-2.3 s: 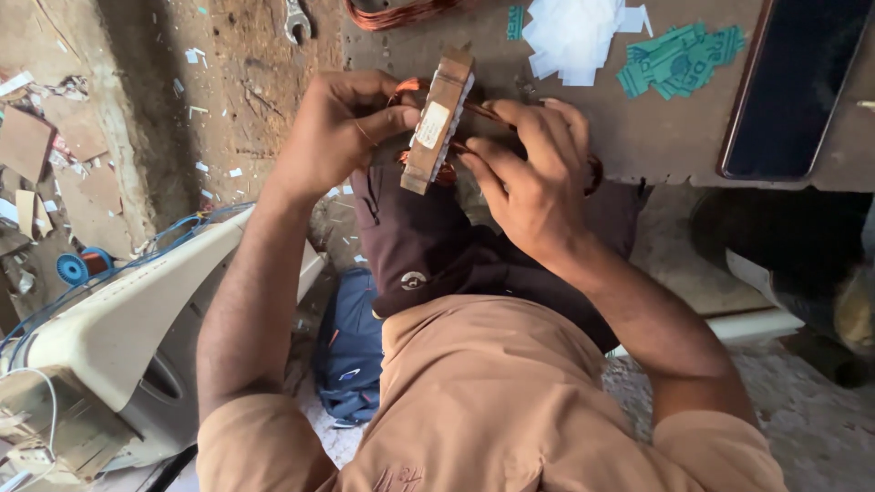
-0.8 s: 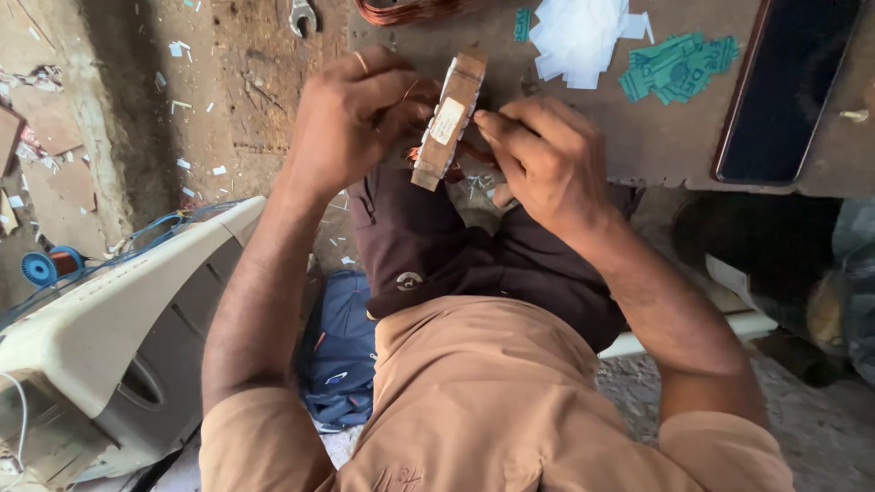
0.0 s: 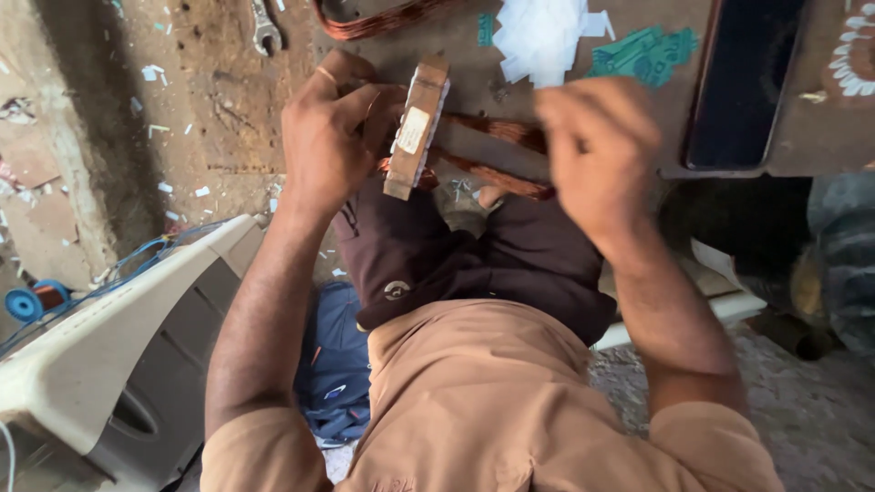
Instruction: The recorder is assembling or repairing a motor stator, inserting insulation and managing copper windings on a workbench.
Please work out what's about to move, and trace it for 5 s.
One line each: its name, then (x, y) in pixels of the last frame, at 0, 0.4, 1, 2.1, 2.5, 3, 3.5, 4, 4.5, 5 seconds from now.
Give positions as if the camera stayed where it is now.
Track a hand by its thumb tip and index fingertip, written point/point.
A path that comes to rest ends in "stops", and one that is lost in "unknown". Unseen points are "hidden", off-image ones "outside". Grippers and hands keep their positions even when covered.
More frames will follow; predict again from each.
copper wire coil: (479, 148) (494, 145) (494, 145) (494, 145) (386, 115) (454, 149) (450, 145) (486, 148) stops
green insulation strip: hidden (587, 144) (594, 174) (474, 134) (459, 125) hidden hidden hidden hidden hidden
green insulation strip: hidden hidden hidden hidden hidden hidden hidden (605, 118) (582, 168) (528, 247)
left hand: (398, 108)/(400, 91) (359, 110)/(341, 72) (532, 264)/(538, 247) (315, 115)/(326, 97) (403, 120)/(397, 87) (399, 105)/(400, 85) (401, 103)/(397, 85) (369, 85)/(365, 92) (287, 197)/(290, 188) (511, 255)/(521, 226)
right hand: (534, 122)/(528, 115) (588, 165)/(593, 142) (588, 187)/(594, 165) (477, 147)/(483, 131) (461, 134)/(469, 121) (457, 128)/(458, 118) (463, 134)/(460, 113) (598, 146)/(606, 126) (585, 183)/(594, 158) (530, 243)/(547, 226)

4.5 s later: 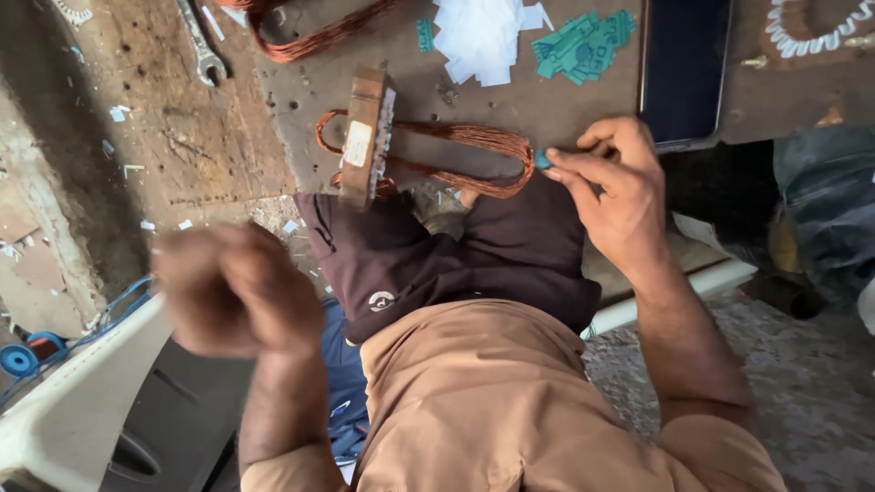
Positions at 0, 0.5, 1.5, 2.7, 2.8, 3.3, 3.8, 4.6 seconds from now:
brown motor stator core: (366, 139) (366, 139) (377, 137) (362, 131) (365, 132) (366, 135) (365, 133) (360, 101)
copper wire coil: (442, 152) (442, 152) (432, 127) (440, 144) (445, 146) (454, 156) (456, 162) (489, 177)
green insulation strip: (543, 159) (493, 249) (403, 157) hidden hidden hidden hidden hidden
left hand: (231, 238)/(235, 226) (476, 260)/(479, 230) (345, 160)/(345, 138) (320, 122)/(310, 92) (326, 119)/(321, 93) (342, 120)/(344, 101) (344, 129)/(346, 111) (586, 153)/(555, 145)
right hand: (548, 173)/(553, 147) (497, 244)/(508, 225) (405, 166)/(409, 150) (519, 173)/(523, 164) (545, 179)/(547, 181) (530, 179)/(550, 184) (564, 203)/(577, 189) (583, 178)/(586, 171)

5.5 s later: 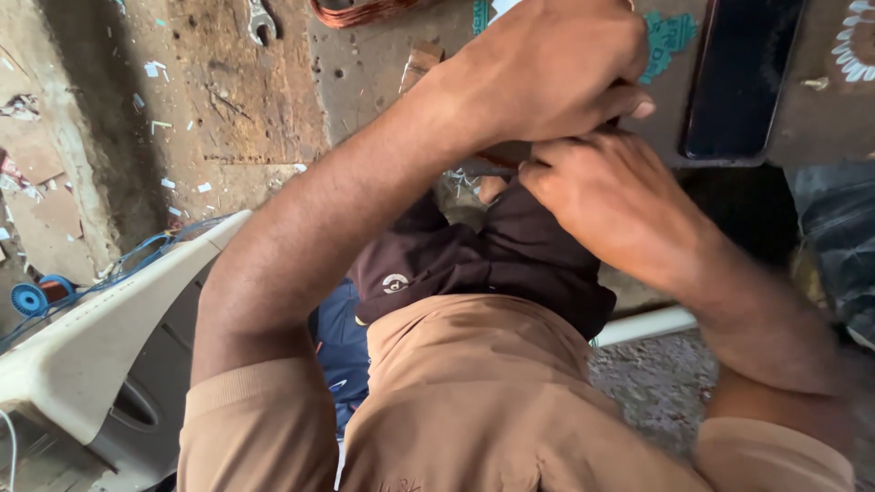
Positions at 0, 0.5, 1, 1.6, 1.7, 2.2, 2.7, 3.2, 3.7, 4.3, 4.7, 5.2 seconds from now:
brown motor stator core: (421, 66) hidden hidden (421, 119) (427, 124) (420, 116) (415, 108) (418, 112) (412, 117) (401, 123) (408, 123) (428, 119)
copper wire coil: (509, 153) (533, 90) (514, 102) (480, 106) (481, 105) (473, 108) (466, 93) (465, 98) (461, 99) (428, 106) (431, 106) (405, 98)
right hand: (550, 186)/(529, 169) (507, 104)/(490, 88) (478, 132)/(473, 113) (448, 153)/(446, 136) (448, 153)/(449, 140) (444, 159)/(438, 141) (444, 147)/(446, 131) (444, 149)/(445, 135) (439, 150)/(443, 137) (430, 156)/(428, 137) (431, 154)/(430, 146) (447, 152)/(451, 149)

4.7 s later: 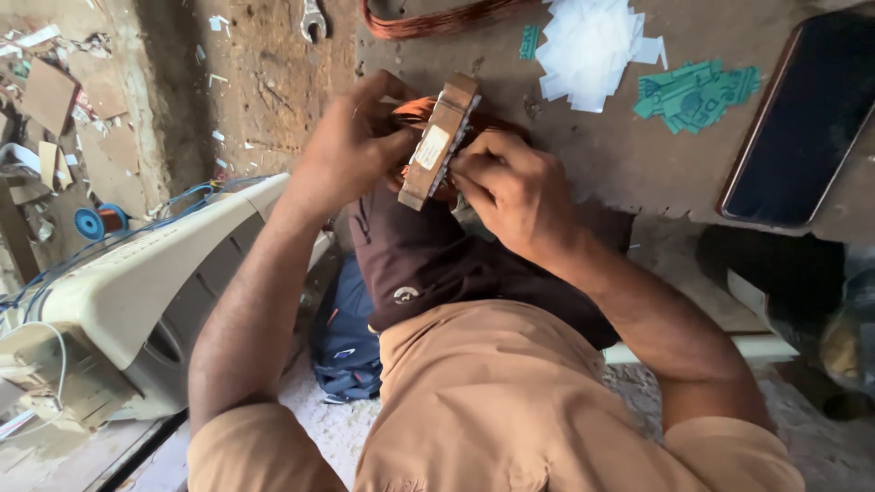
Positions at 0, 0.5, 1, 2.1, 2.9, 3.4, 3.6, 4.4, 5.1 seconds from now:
brown motor stator core: (439, 142) (460, 140) (460, 140) (448, 134) (451, 133) stops
copper wire coil: (465, 126) (439, 114) (445, 110) (473, 120) (485, 127) (490, 156) (475, 152) (477, 147) (480, 146)
left hand: (413, 131)/(414, 107) (430, 129)/(437, 101) (438, 125)/(437, 95) (435, 121)/(441, 104) (416, 120)/(415, 94) (436, 114)/(440, 105) (438, 117)/(451, 103) (441, 108)/(448, 91) (437, 105)/(444, 92)
right hand: (458, 176)/(459, 168) (475, 173)/(479, 172) (481, 175)/(479, 167) (471, 184)/(468, 146) (514, 163)/(533, 130) (540, 164)/(542, 139) (493, 137)/(486, 115) (496, 144)/(489, 117) (497, 128)/(494, 115)

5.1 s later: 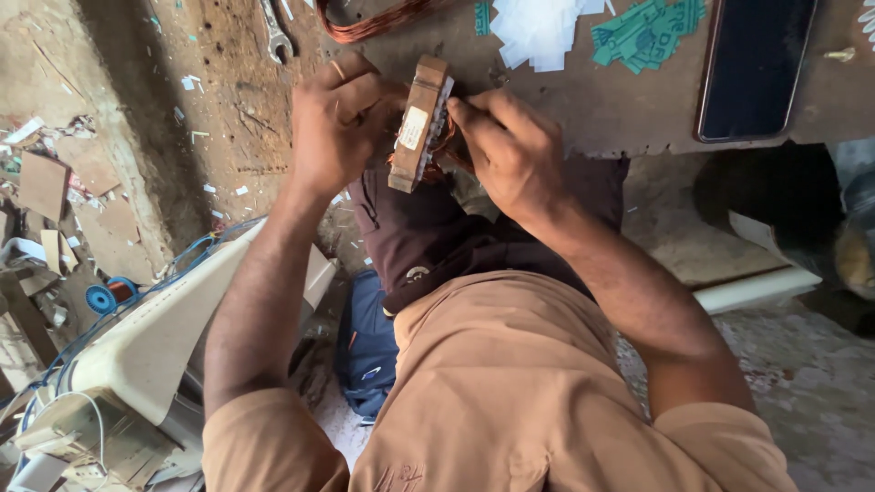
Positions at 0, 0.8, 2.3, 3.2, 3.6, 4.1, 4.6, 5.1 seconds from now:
brown motor stator core: (420, 124) (423, 121) (409, 130) (392, 138) (396, 138) (402, 146) (405, 133) (408, 127)
copper wire coil: (448, 137) (451, 139) (470, 155) (463, 129) (453, 110) (460, 120) (437, 137) (441, 124)
left hand: (400, 106)/(403, 92) (415, 95)/(440, 49) (409, 110)/(429, 63) (421, 110)/(408, 61) (422, 116)/(410, 68) (432, 128)/(437, 83) (435, 130)/(439, 77) (397, 121)/(381, 83)
right hand: (462, 116)/(455, 104) (473, 122)/(469, 112) (509, 187)/(498, 178) (528, 188)/(507, 158) (516, 147)/(487, 98) (525, 117)/(508, 112) (439, 179)/(436, 165) (443, 162)/(436, 149)

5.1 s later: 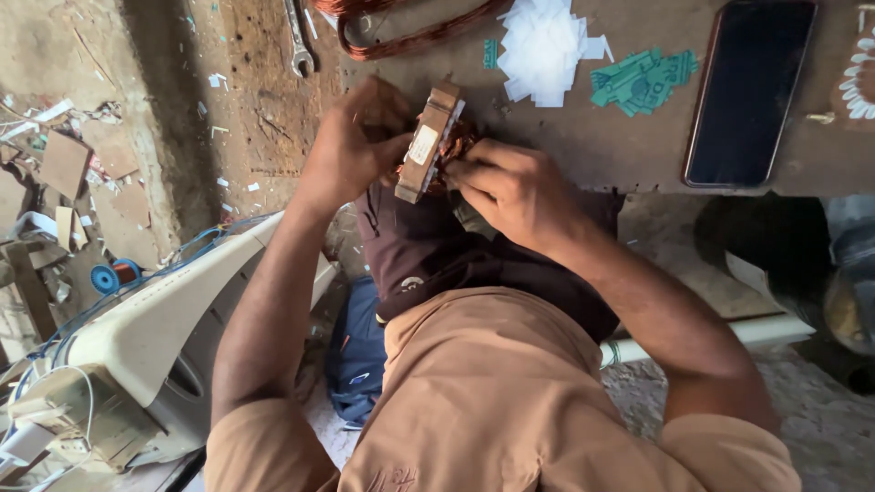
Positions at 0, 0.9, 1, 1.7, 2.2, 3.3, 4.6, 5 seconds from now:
copper wire coil: (459, 144) (455, 141) (455, 141) (453, 139) (454, 135) (454, 139) (434, 154) (415, 128)
left hand: (418, 137)/(407, 101) (423, 155)/(437, 145) (411, 147)/(429, 140) (411, 146)/(420, 140) (411, 145)/(419, 139) (415, 147)/(426, 136) (404, 150)/(414, 137) (405, 147)/(416, 135)
right hand: (457, 180)/(453, 167) (451, 176)/(442, 165) (452, 173)/(446, 160) (445, 169)/(447, 157) (446, 165)/(448, 156) (448, 169)/(452, 152) stops

